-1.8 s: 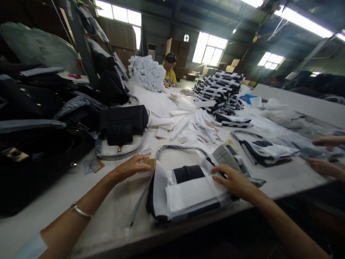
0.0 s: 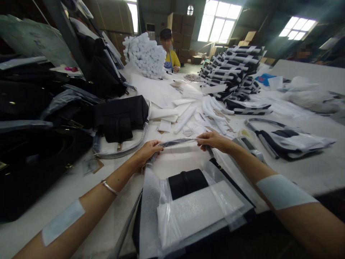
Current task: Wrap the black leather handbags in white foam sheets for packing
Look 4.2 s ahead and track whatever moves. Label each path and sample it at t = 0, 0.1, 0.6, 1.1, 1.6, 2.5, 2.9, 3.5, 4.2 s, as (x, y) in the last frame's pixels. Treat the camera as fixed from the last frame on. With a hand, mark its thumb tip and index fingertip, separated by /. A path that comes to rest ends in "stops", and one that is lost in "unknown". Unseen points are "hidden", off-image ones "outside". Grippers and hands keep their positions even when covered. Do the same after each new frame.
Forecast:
black handbag wrapped in white foam: (193, 203) (192, 203) (196, 214) hidden (139, 243) (151, 214) (147, 206) (158, 196) (159, 185)
left hand: (165, 149)/(164, 146) (163, 147)/(161, 144) (154, 143)/(154, 138) (114, 156)/(123, 118) (87, 160)/(96, 128) (117, 168)/(121, 153) (109, 164)/(118, 154) (120, 178)/(119, 151) (123, 180)/(118, 167)
right hand: (194, 142)/(195, 142) (195, 143)/(195, 144) (205, 140)/(201, 149) (224, 148)/(229, 147) (196, 146)/(200, 144) unknown

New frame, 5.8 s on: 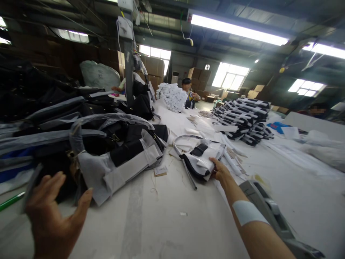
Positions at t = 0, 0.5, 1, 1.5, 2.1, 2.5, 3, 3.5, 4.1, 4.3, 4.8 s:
black handbag wrapped in white foam: (204, 157) (224, 156) (272, 195) (227, 213) (204, 246) (194, 236) (201, 238) stops
hang tag on a string: hidden hidden hidden hidden hidden hidden hidden (162, 171) (142, 204) (126, 218) (175, 213)
left hand: (92, 190)/(60, 175) (135, 213)/(140, 199) (149, 237)/(153, 222) outside/(184, 210) (173, 226)/(171, 212) (174, 218)/(171, 203) (158, 176)/(160, 176) unknown
right hand: (208, 157)/(211, 159) (234, 166)/(236, 162) (292, 216)/(280, 211) (241, 231)/(234, 219) outside (198, 256)/(195, 223) (208, 193)/(204, 190) (175, 183)/(171, 183) (153, 188)/(153, 172) (147, 193)/(151, 194) (188, 165)/(195, 175)

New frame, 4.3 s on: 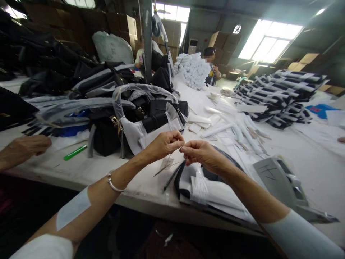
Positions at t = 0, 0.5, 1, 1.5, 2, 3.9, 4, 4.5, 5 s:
hang tag on a string: (164, 165) (204, 167) (198, 159) (192, 155) (185, 150) (180, 149) (180, 149) hidden hidden
left hand: (184, 144)/(181, 146) (185, 145)/(186, 144) (187, 151)/(192, 150) (183, 149)/(183, 150) (183, 144)/(181, 147) (160, 155)/(160, 151) (174, 150)/(174, 145) (201, 117)/(198, 113) (224, 120)/(223, 118)
right hand: (181, 150)/(182, 153) (219, 131)/(225, 141) (189, 153)/(191, 155) (192, 154)/(191, 150) (190, 149)/(187, 150) (192, 145)/(191, 142) (211, 139)/(210, 136) (214, 146)/(216, 140) (214, 149)/(216, 140)

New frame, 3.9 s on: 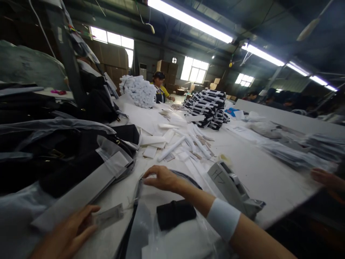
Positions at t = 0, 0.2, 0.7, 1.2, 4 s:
left hand: (96, 222)/(100, 212) (119, 204)/(120, 192) (156, 138)/(152, 135) (178, 136)/(177, 133) unknown
right hand: (144, 183)/(143, 179) (166, 163)/(166, 159) (174, 167)/(175, 159) (175, 170)/(175, 159) (176, 169)/(175, 158)

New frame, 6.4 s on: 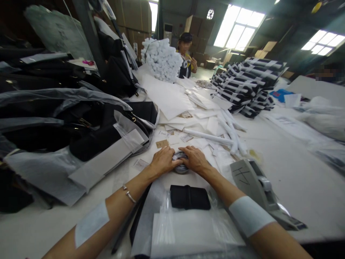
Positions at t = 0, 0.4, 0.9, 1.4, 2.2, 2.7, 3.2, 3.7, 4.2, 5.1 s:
black handbag wrapped in white foam: (189, 219) (189, 219) (189, 219) (189, 219) (189, 219) (189, 219) (189, 219) (189, 219) (194, 222) (196, 218)
coiled strap in plastic wrap: (181, 163) (181, 171) (181, 170) (181, 169) (180, 162) (180, 161) (179, 167) (179, 170) (183, 169) (182, 170)
small strip of tape: hidden hidden hidden hidden (188, 163) (183, 173) (184, 170) (178, 161) hidden hidden
left hand: (180, 160)/(175, 156) (175, 164)/(176, 161) (174, 163)/(177, 161) (174, 162)/(176, 160) (174, 157)/(175, 154) (173, 155)/(175, 153) (175, 158)/(177, 157) (176, 165)/(177, 161) (178, 161)/(181, 158) (179, 161)/(180, 157)
right hand: (181, 158)/(179, 149) (180, 164)/(179, 161) (213, 140)/(213, 141) (211, 147)/(212, 147) (196, 180)/(191, 166) (186, 181)/(185, 174) (182, 171)/(176, 166) (181, 163)/(181, 164) unknown

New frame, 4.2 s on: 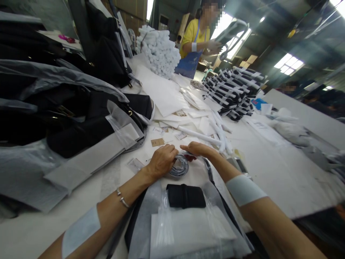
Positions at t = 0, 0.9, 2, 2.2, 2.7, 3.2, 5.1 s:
coiled strap in plastic wrap: (179, 166) (177, 167) (179, 165) (182, 169) (180, 171) (177, 191) hidden
small strip of tape: hidden hidden (177, 156) (183, 162) (183, 164) (181, 179) hidden
left hand: (174, 158)/(176, 156) (174, 159)/(175, 155) (178, 149)/(177, 154) (183, 156)/(182, 158) (184, 169)/(182, 162) (183, 188)/(182, 180) (181, 191)/(177, 176)

